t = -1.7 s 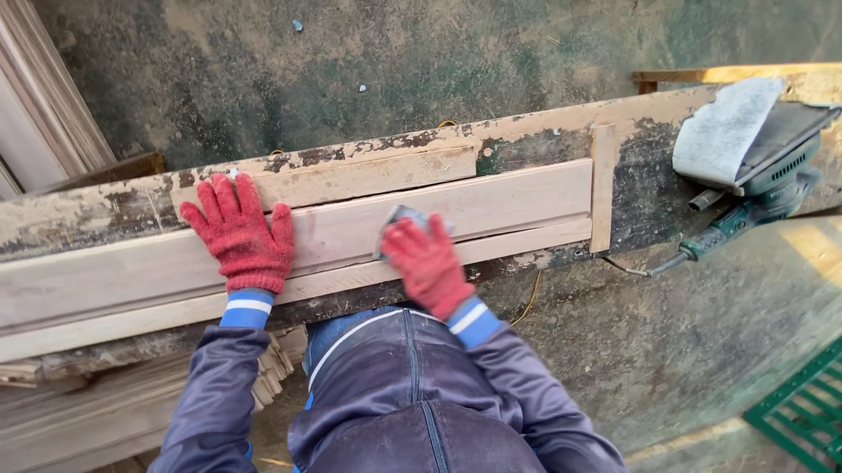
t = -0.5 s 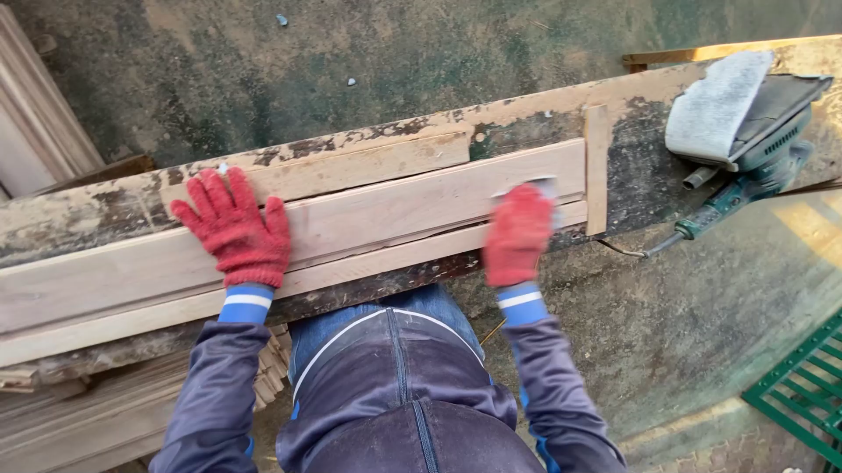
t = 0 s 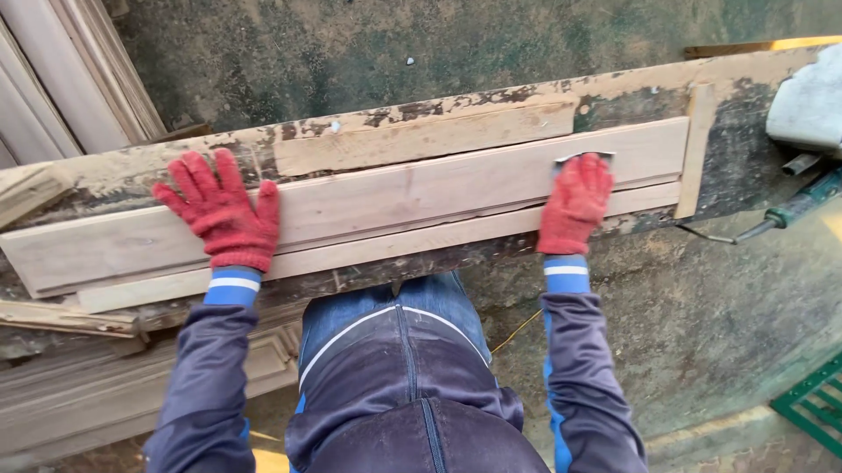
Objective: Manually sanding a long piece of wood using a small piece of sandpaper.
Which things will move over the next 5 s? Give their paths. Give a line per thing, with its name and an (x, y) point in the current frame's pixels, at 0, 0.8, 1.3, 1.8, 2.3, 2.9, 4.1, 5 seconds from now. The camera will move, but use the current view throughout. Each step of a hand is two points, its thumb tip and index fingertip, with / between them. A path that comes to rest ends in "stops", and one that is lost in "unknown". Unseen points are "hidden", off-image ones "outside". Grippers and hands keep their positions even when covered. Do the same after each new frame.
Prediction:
small gray-blue sandpaper piece: (581, 166) (389, 215) (447, 213) (457, 190) (478, 178) (619, 177) (678, 157) (749, 224)
long pale wooden plank: (353, 205) (315, 208) (323, 212) (328, 212) (365, 213) (382, 208) (384, 216) (356, 219)
left hand: (276, 181)/(221, 148) (257, 184)/(211, 149) (257, 189)/(210, 154) (261, 185)/(210, 149) (424, 168)/(395, 125) (432, 168)/(401, 129) (466, 201)/(432, 147) (476, 240)/(459, 222)
right hand: (552, 178)/(563, 161) (393, 226)/(388, 206) (455, 221)/(446, 202) (463, 206)/(451, 184) (456, 197)/(451, 176) (593, 191)/(596, 172) (645, 167)/(661, 144) (624, 176)/(641, 169)

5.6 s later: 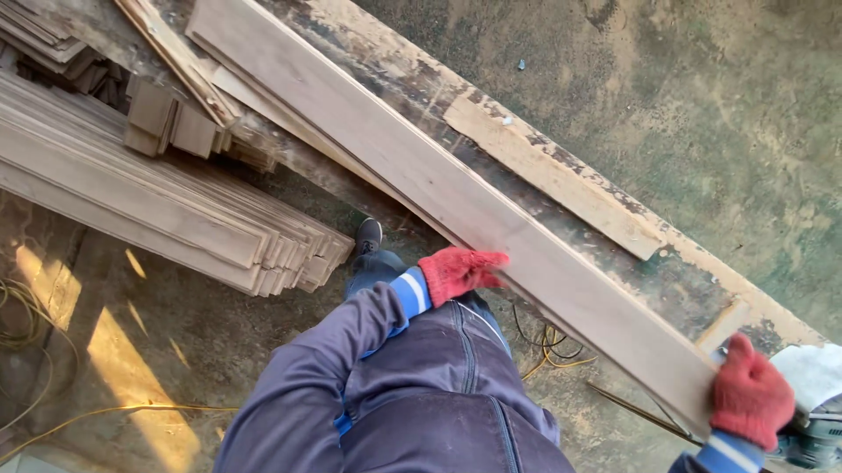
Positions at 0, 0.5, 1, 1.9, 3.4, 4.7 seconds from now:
long pale wooden plank: (463, 210) (374, 174) (196, 122) (162, 46) (129, 10) hidden
left hand: (495, 260)/(503, 260) (404, 269)/(422, 259) (283, 188)/(296, 189) (190, 86)/(189, 89) (176, 76)/(161, 67) (409, 109)/(403, 104)
right hand: (742, 336)/(734, 369) (607, 393)/(580, 412) (480, 281)/(504, 280) (324, 113)/(335, 112) (313, 188)/(322, 192) (382, 297)/(393, 298)

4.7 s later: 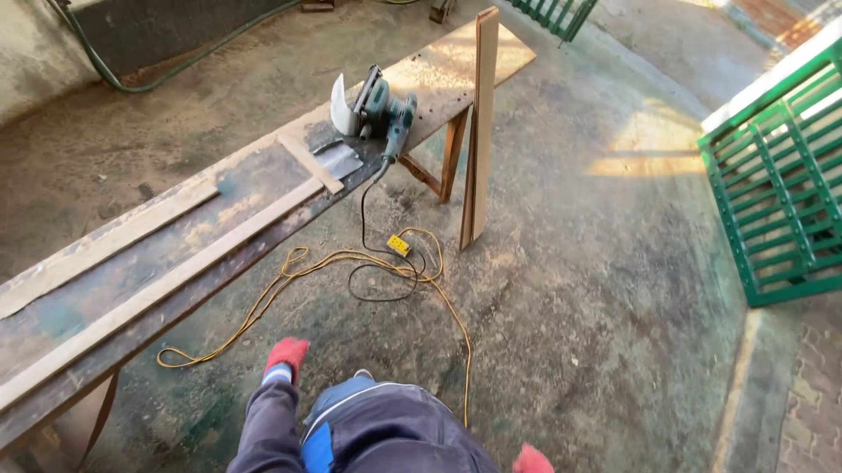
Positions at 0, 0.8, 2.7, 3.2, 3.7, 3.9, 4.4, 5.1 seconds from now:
small gray-blue sandpaper piece: (339, 160) (339, 160) (339, 160) (339, 160) (339, 160) (339, 160) (339, 160) (381, 139)
long pale wooden plank: (482, 131) (482, 131) (391, 246) (216, 290) (199, 293) (169, 308) (183, 297) (142, 290)
left hand: (309, 340)/(304, 345) (398, 350)/(394, 356) (298, 382)/(294, 356) (149, 337)/(159, 341) (127, 325)/(131, 326) (95, 301)/(82, 309) (160, 255)/(123, 261) (136, 295)/(96, 306)
right hand: (518, 439)/(522, 425) (528, 57)/(527, 34) unknown

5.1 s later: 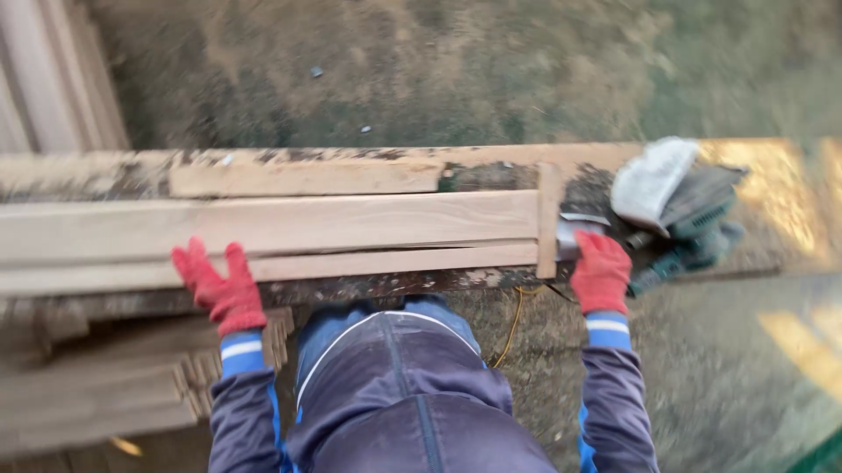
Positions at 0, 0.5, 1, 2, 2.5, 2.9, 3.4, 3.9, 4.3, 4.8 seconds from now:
small gray-blue sandpaper piece: (579, 234) (462, 216) (192, 194) (148, 211) (188, 196) (389, 171) (453, 162) (515, 154) (499, 170) (509, 150)
long pale wooden plank: (243, 227) (235, 221) (240, 201) (236, 210) (224, 210) (232, 208) (246, 208) (253, 203) stops
left hand: (237, 245)/(194, 235) (109, 233)/(56, 226) (33, 194)/outside (43, 197)/outside (120, 166)/(42, 137) (137, 156)/(93, 134) (129, 156)/(84, 138) (131, 156)/(91, 137) stops
right hand: (583, 260)/(578, 235) (467, 236)/(475, 209) (200, 233)/(205, 191) (166, 252)/(169, 201) (202, 221)/(206, 204) (379, 174)/(387, 172) (456, 166)/(474, 142) (513, 165)/(536, 150) (491, 181)/(510, 155) (497, 165)/(523, 145)

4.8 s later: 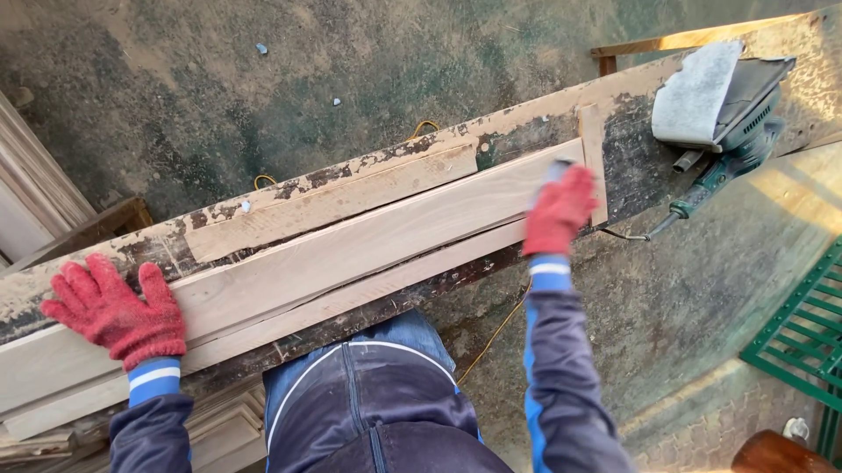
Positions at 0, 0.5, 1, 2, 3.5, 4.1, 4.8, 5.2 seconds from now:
small gray-blue sandpaper piece: (558, 181) (479, 192) (346, 293) outside outside outside outside outside
long pale wooden plank: (289, 272) (259, 284) (275, 285) (244, 306) (221, 306) stops
left hand: (151, 268)/(96, 258) (145, 265)/(80, 247) outside outside outside outside outside outside
right hand: (543, 194)/(569, 170) (469, 204)/(492, 176) (326, 307)/(345, 257) outside outside outside outside outside

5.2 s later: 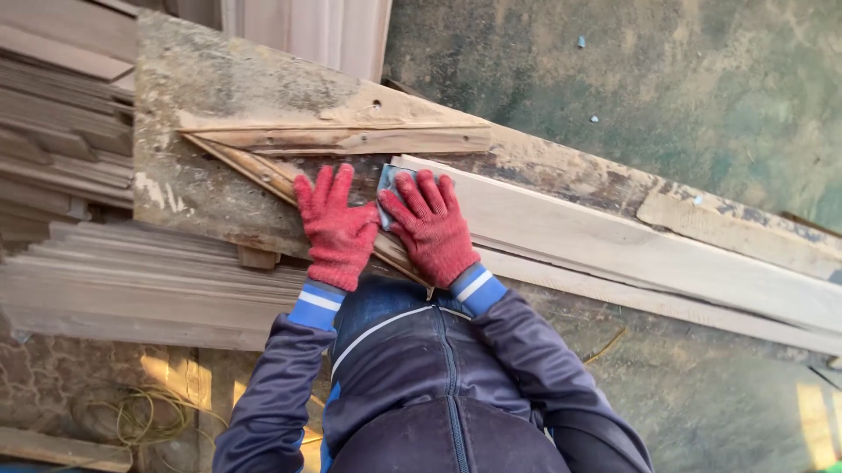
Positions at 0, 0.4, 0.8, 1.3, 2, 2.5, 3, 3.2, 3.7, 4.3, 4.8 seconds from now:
small gray-blue sandpaper piece: (397, 196) (594, 233) (514, 196) (474, 212) (414, 189) (567, 211) (703, 247) (659, 243) (622, 251) (664, 252) (734, 287)
long pale wooden plank: (631, 256) (640, 253) (644, 247) (636, 249) (627, 255) (665, 255) (675, 256) (692, 259) (684, 263) (676, 266) (664, 270)
left hand: (377, 206)/(375, 208) (381, 207)/(381, 214) (375, 205)/(377, 212) (373, 204)/(376, 216) (375, 206)/(375, 209) (487, 191)/(472, 142) (551, 176)/(529, 128) (539, 172)/(522, 133) (545, 170)/(524, 132) (536, 170)/(535, 134) (676, 240)/(668, 206)
right hand: (386, 226)/(380, 193) (573, 245)/(597, 220) (493, 216)/(507, 182) (457, 236)/(466, 202) (402, 222)/(403, 184) (549, 234)/(581, 203) (682, 258)/(712, 241) (645, 262)/(659, 234) (618, 268)/(628, 238) (641, 264)/(679, 243) (714, 303)/(728, 284)

